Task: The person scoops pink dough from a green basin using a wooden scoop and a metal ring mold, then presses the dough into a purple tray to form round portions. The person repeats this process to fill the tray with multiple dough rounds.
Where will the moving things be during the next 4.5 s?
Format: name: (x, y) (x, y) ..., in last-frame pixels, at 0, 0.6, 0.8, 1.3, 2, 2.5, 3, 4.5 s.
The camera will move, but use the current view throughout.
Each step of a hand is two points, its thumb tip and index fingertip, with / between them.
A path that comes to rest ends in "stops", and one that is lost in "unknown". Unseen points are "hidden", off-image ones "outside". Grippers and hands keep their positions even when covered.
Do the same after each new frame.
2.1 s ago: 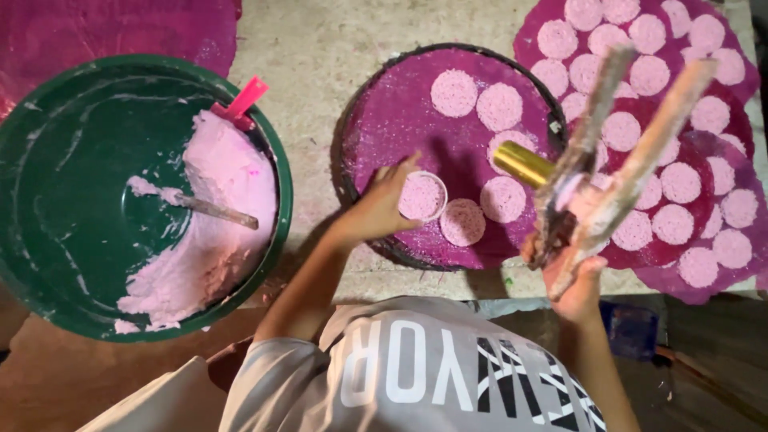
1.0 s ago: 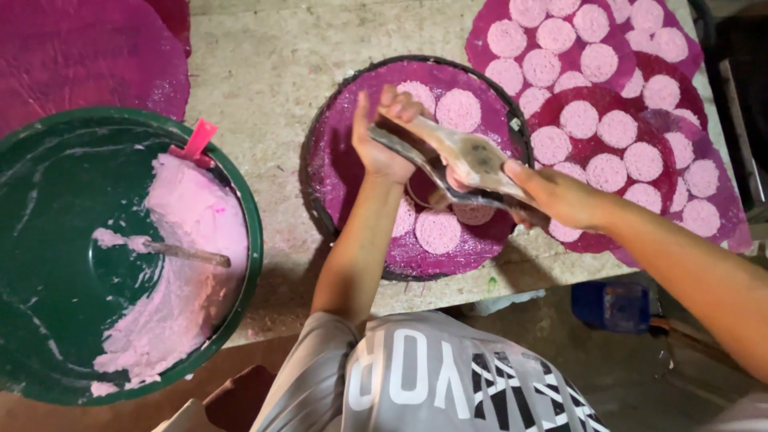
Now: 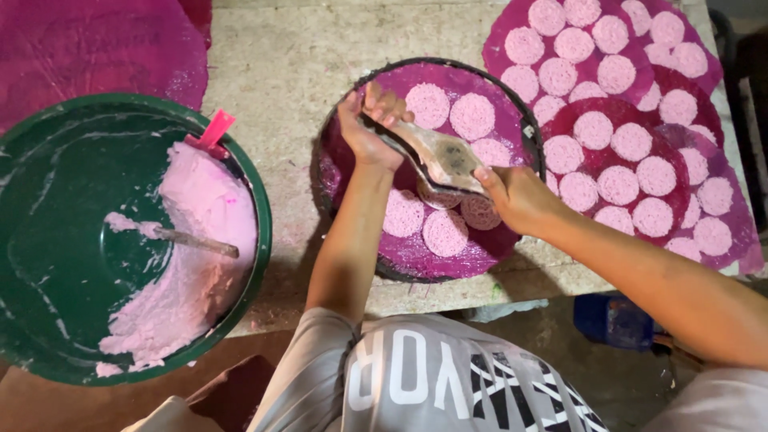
wooden dough press with brass nozzle: (444, 162) (459, 151) (452, 142) (495, 141) (583, 212) (580, 211) (454, 325) (300, 220)
ring mold: (440, 190) (440, 190) (440, 190) (440, 190) (444, 181) (413, 146) (403, 153) (403, 153)
left hand: (355, 94)/(370, 110) (367, 86)/(379, 98) (367, 80)/(394, 87) (406, 151)/(398, 130) (429, 209)/(459, 135) (416, 173)/(402, 92) (450, 315)/(470, 299) (304, 269)/(300, 249)
right hand: (481, 169)/(493, 200) (491, 155)/(501, 181) (493, 153)/(502, 175) (526, 170)/(506, 184) (592, 259)/(539, 249) (587, 261)/(538, 245) (496, 358)/(514, 290) (414, 241)/(366, 273)

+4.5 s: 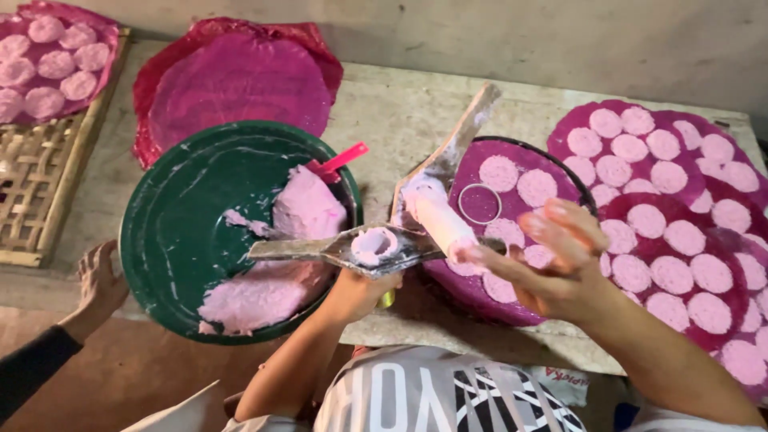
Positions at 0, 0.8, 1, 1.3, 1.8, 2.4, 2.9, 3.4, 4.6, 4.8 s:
wooden dough press with brass nozzle: (402, 234) (189, 239) (197, 239) (205, 239) (229, 218) (251, 210) (363, 201) (370, 205) (393, 204) (378, 204)
wooden-handled dough spatula: (254, 226) (277, 227) (274, 221) (317, 177) (361, 232) (393, 249) (454, 197) (463, 215) (480, 239) (517, 259)
left hand: (397, 274)/(397, 257) (226, 260)/(206, 252) (233, 256)/(216, 250) (243, 254)/(214, 238) (260, 229)/(232, 212) (270, 210)/(235, 184) (361, 226)/(352, 188) (371, 222)/(363, 183) (403, 225)/(396, 172) (394, 225)/(386, 169)
right hand: (511, 243)/(477, 255) (313, 237)/(314, 229) (285, 239)/(287, 232) (337, 191)/(336, 180) (384, 244)/(367, 229) (449, 253)/(426, 241) (451, 212)/(429, 199) (469, 243)/(448, 227) (484, 254)/(476, 237) (518, 275)/(484, 237)

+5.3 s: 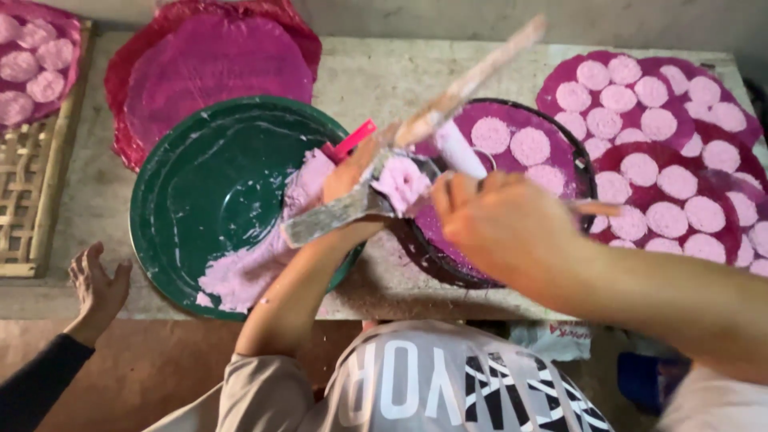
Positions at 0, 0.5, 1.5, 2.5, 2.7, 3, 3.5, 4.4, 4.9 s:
wooden dough press with brass nozzle: (396, 168) (351, 146) (295, 155) (539, 254) (563, 223) (641, 196) (629, 211) (565, 220) (558, 216)
wooden-handled dough spatula: (492, 198) (401, 157) (345, 237) stops
round black tray with purple liner: (498, 192) (498, 192) (498, 192) (498, 192) (498, 192) (498, 192) (482, 192) (499, 190) (499, 190)
left hand: (407, 184)/(395, 127) (370, 152)/(320, 107) (336, 205)/(332, 169) (512, 280)/(520, 249) (523, 255)/(553, 209) (520, 134)/(525, 98) (392, 198)/(386, 179) (430, 238)/(396, 217) (467, 168)/(496, 137)
right hand: (479, 210)/(471, 189) (450, 204)/(437, 167) (401, 228)/(375, 186) (579, 270)/(579, 204) (660, 255)/(609, 187) (678, 282)/(589, 238) (653, 291)/(581, 249) (628, 264)/(556, 262) (630, 235)/(586, 272)

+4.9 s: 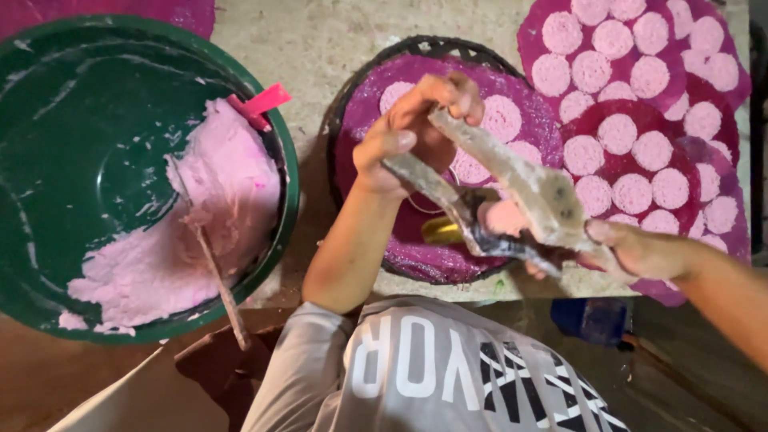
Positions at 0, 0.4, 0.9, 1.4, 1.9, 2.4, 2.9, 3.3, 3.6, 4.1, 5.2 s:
wooden dough press with brass nozzle: (510, 206) (490, 173) (456, 172) (459, 147) (469, 148) (450, 139) (552, 181) (570, 193) (578, 199) (569, 208) (503, 178)
ring mold: (432, 190) (432, 190) (432, 190) (432, 190) (432, 190) (432, 190) (433, 171) (439, 169) (461, 197) (482, 207) (482, 207)
left hand: (401, 141)/(447, 98) (384, 93)/(412, 68) (343, 97)/(370, 92) (363, 57)/(383, 60) (358, 71)/(389, 66) (360, 53)/(385, 44) (428, 210)/(427, 122) (429, 203)/(425, 126) (442, 234)/(441, 157) (461, 237)/(457, 153) (424, 104)/(437, 115)
right hand: (585, 231)/(527, 255) (556, 177)/(518, 212) (508, 184)/(490, 216) (506, 171)/(501, 204) (510, 171)/(506, 212) (500, 171)/(483, 194) (583, 243)/(527, 187) (593, 260)/(535, 213) (600, 266)/(539, 221) (600, 260)/(538, 229) (543, 193)/(547, 223)

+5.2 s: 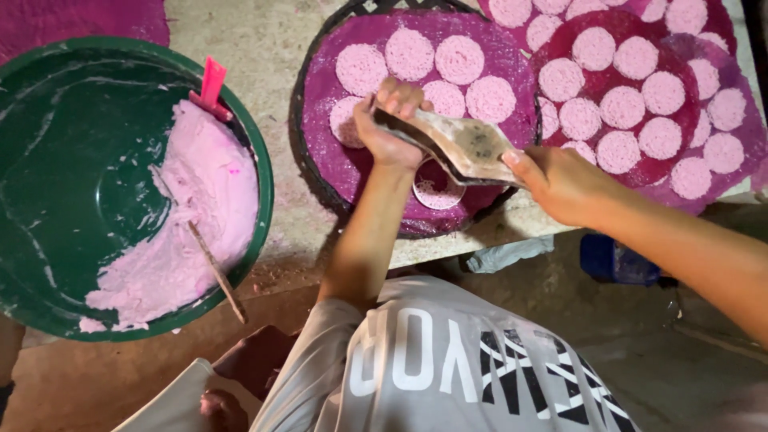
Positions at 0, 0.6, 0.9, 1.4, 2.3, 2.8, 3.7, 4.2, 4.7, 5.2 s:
wooden dough press with brass nozzle: (466, 150) (462, 156) (456, 150) (497, 142) (552, 166) (398, 283) (284, 222) (3, 237) outside (33, 171)
ring mold: (439, 185) (439, 185) (439, 185) (439, 185) (355, 199) (323, 206) stops
wooden-handled dough spatula: (210, 258) (210, 258) (210, 258) (210, 258) (210, 258) (210, 258) (210, 258) (210, 258) (187, 199) (249, 156)
left hand: (368, 93)/(382, 102) (367, 102)/(381, 110) (354, 90)/(371, 103) (413, 185)/(410, 125) (357, 225)/(342, 150) (401, 279)/(425, 236) (261, 255)/(281, 245) (135, 279)/(103, 256) (19, 255)/(7, 244) (62, 195)/outside
right hand: (508, 157)/(525, 185) (506, 159)/(524, 197) (496, 155)/(510, 183) (552, 193)/(511, 187) (577, 227)/(525, 213) (457, 320)/(471, 252) (524, 267)/(526, 233) (187, 138)/(137, 79) (224, 235)/(202, 223) (310, 163)/(289, 153)

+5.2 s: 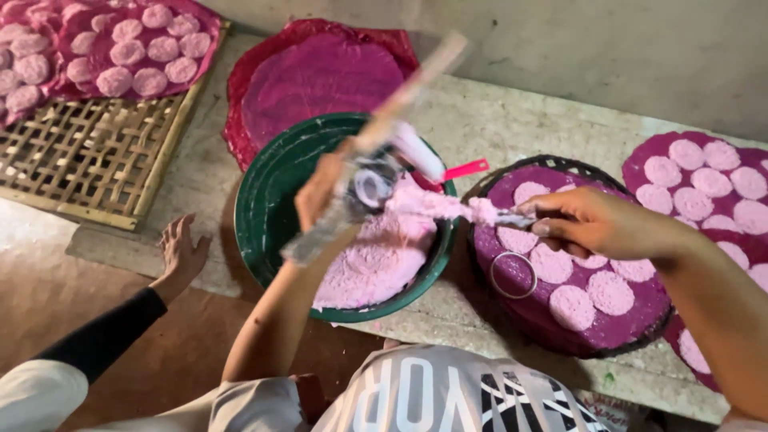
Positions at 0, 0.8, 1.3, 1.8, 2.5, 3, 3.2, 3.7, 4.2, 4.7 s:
wooden dough press with brass nozzle: (372, 170) (436, 160) (472, 175) (485, 185) (474, 160) (468, 174) (500, 202) (507, 214) (477, 172) (499, 163)
wooden-handled dough spatula: (474, 212) (426, 140) (485, 157) (527, 198) (494, 225) (540, 241) (543, 232) (586, 254) (564, 226) (528, 216)
left hand: (372, 189)/(361, 148) (439, 184)/(434, 164) (477, 195)/(470, 170) (492, 208)/(493, 203) (469, 172)/(453, 131) (467, 184)/(468, 143) (489, 216)/(505, 174) (490, 225)/(507, 186) (490, 176)/(485, 146) (496, 178)/(468, 114)
right hand: (531, 230)/(511, 220) (489, 229)/(476, 181) (522, 217)/(511, 231) (560, 244)/(533, 260) (525, 272)/(522, 243) (576, 270)/(563, 252) (572, 252)/(562, 238) (625, 289)/(601, 249) (620, 283)/(618, 250) (555, 265)/(548, 239)

